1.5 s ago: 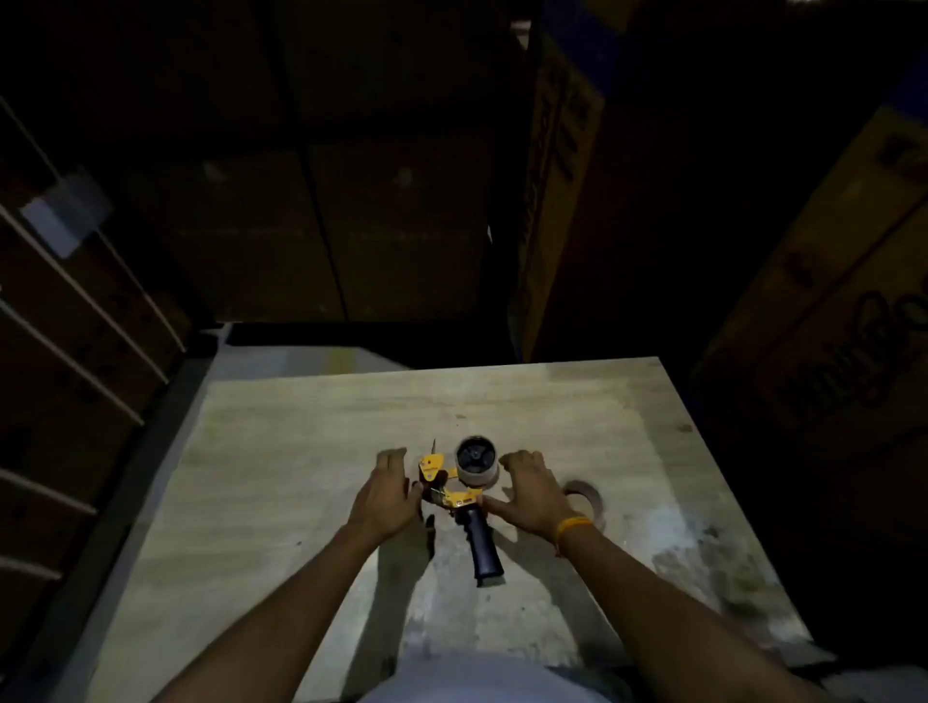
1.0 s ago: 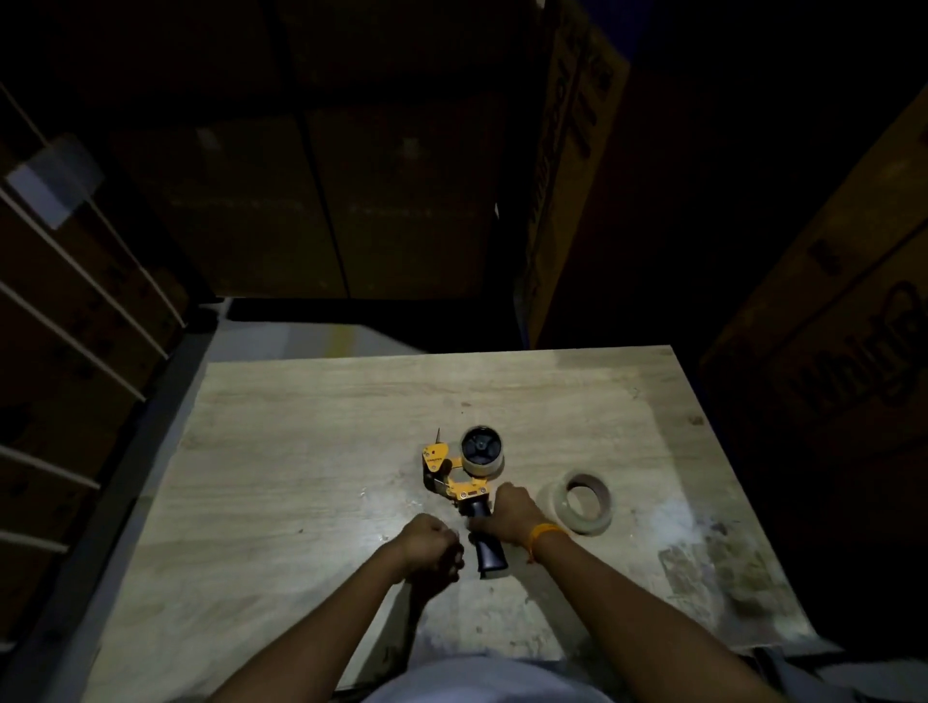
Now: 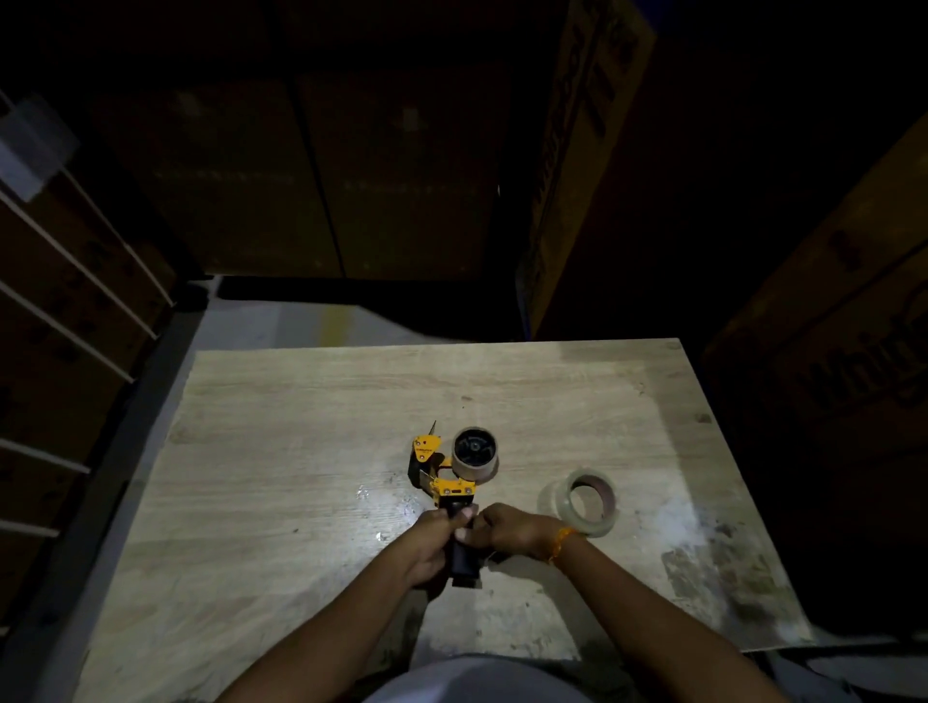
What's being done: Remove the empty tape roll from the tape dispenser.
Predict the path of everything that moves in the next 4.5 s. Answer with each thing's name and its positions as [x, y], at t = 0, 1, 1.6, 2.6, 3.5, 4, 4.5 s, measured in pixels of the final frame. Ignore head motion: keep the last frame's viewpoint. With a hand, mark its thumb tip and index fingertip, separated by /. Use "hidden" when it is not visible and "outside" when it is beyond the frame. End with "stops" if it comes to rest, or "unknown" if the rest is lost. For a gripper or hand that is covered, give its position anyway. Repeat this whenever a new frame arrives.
yellow and black tape dispenser: [454, 488] [441, 492] [440, 487] [423, 470] [448, 466] [425, 469] [420, 479]
empty cardboard tape core: [474, 454] [464, 446] [462, 437] [451, 418] [474, 431] [500, 380] [566, 445]
left hand: [475, 517]/[482, 516] [451, 518]/[459, 523] [451, 513]/[458, 515] [440, 495]/[443, 502] [467, 487]/[459, 498] [445, 486]/[438, 516] [442, 502]/[434, 525]
right hand: [456, 531]/[464, 546] [479, 451]/[493, 464] [477, 443]/[486, 443] [458, 462]/[479, 396] [481, 462]/[467, 410] [482, 409]/[500, 360] [555, 469]/[571, 426]

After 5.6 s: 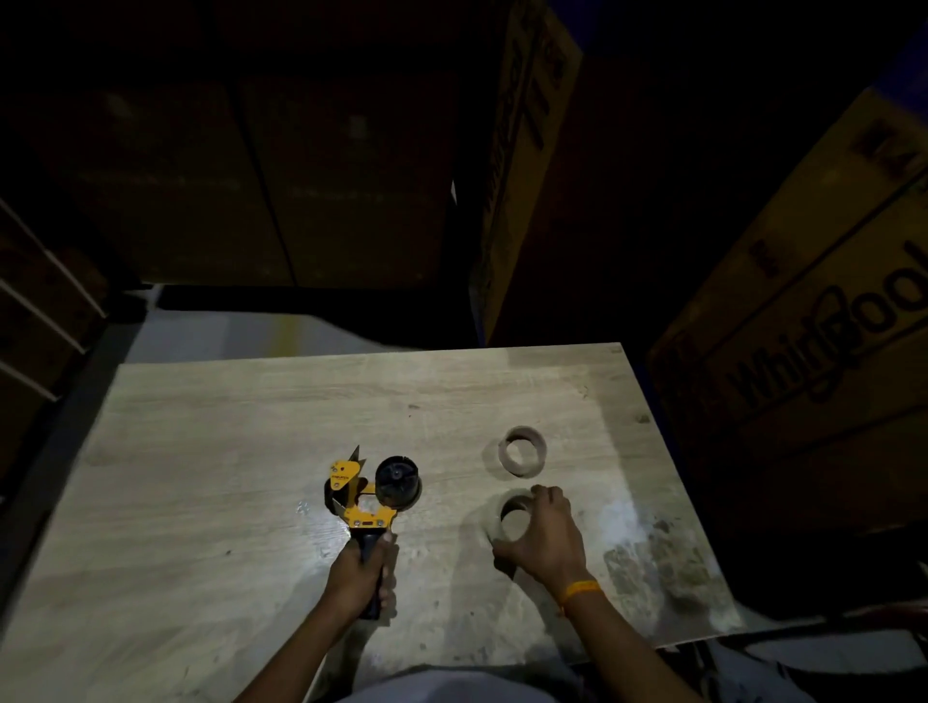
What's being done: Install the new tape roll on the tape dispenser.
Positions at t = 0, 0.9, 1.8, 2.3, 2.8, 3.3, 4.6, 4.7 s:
yellow and black tape dispenser: [368, 517] [367, 529] [368, 531] [357, 537] [353, 534] [366, 534] [375, 530] [374, 529]
full clear tape roll: [516, 522] [387, 475] [384, 495] [387, 484] stops
left hand: [391, 538]/[385, 564] [391, 551]/[387, 558] [390, 551]/[386, 554] [390, 586]/[384, 564] [393, 586]/[378, 571] [348, 507]/[345, 511] [350, 510]/[350, 510] [351, 504]/[349, 504]
right hand: [493, 547]/[520, 511] [368, 500]/[404, 455] [405, 503]/[365, 466] [356, 546]/[335, 499] [333, 554]/[336, 518] [394, 512]/[383, 488] [410, 503]/[409, 492] [415, 503]/[408, 484]

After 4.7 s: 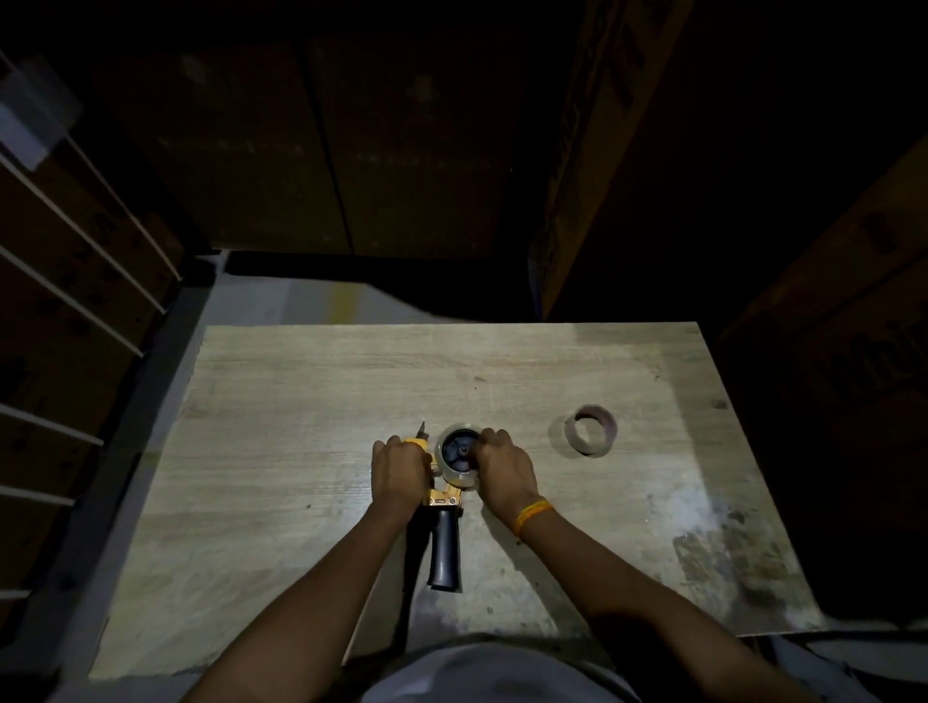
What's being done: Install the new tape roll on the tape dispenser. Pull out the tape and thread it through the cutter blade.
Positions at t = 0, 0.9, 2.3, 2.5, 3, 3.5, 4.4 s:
yellow and black tape dispenser: [445, 496] [467, 478] [474, 465] [476, 464] [479, 460] [499, 464] [496, 455]
full clear tape roll: [461, 454] [476, 442] [465, 446] [469, 447] [471, 445] [491, 444] [488, 435]
left hand: [423, 470]/[420, 470] [439, 467]/[439, 463] [441, 380]/[439, 379] [431, 367]/[434, 371] [438, 372]/[439, 368] [455, 363]/[462, 367] [451, 355]/[455, 355]
right hand: [486, 474]/[479, 455] [457, 513]/[474, 513] [469, 515]/[478, 515] [472, 515]/[480, 514] [464, 508]/[475, 507] [472, 498]/[481, 503] [493, 461]/[504, 508]

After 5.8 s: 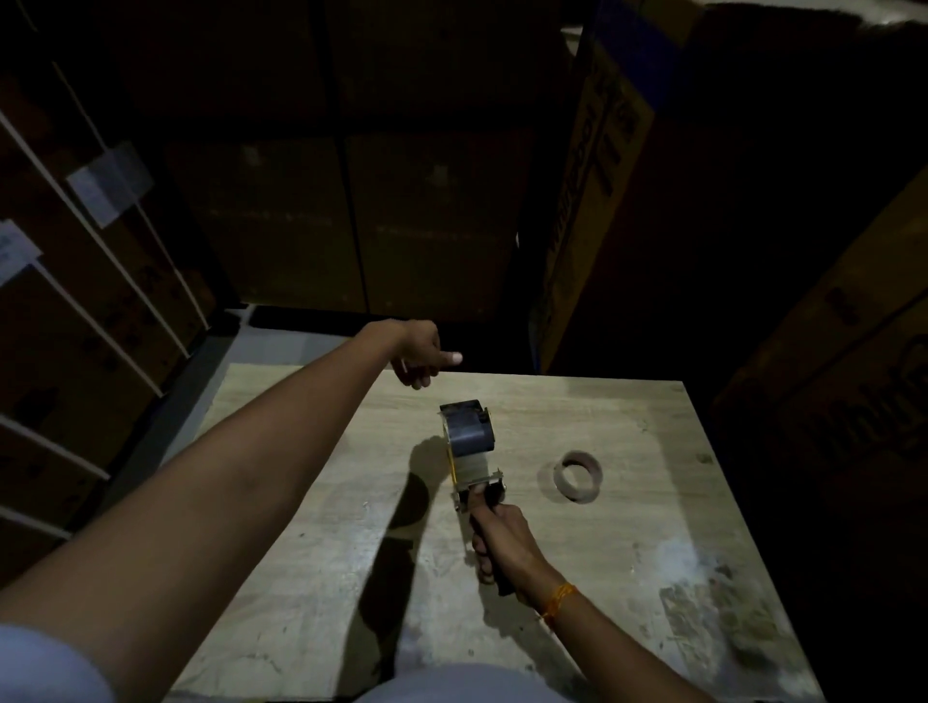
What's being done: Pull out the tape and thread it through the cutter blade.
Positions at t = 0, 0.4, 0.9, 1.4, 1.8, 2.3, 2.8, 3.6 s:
yellow and black tape dispenser: [477, 484] [480, 480] [480, 481] [475, 478] [481, 481] [478, 489] [481, 470] [463, 499]
full clear tape roll: [471, 465] [475, 460] [474, 457] [471, 456] [472, 460] [468, 469] [494, 448] [482, 465]
left hand: [457, 361]/[431, 374] [457, 397]/[448, 408] [452, 383]/[459, 380] [446, 391]/[455, 387] [446, 402]/[442, 392] [423, 412]/[422, 405] [410, 441]/[393, 446] [419, 511]/[406, 513]
right hand: [470, 487]/[483, 532] [470, 479]/[477, 524] [472, 479]/[477, 523] [480, 464]/[477, 527] [463, 481]/[482, 534] [464, 533]/[475, 536] [469, 501]/[470, 494] [452, 527]/[473, 542]

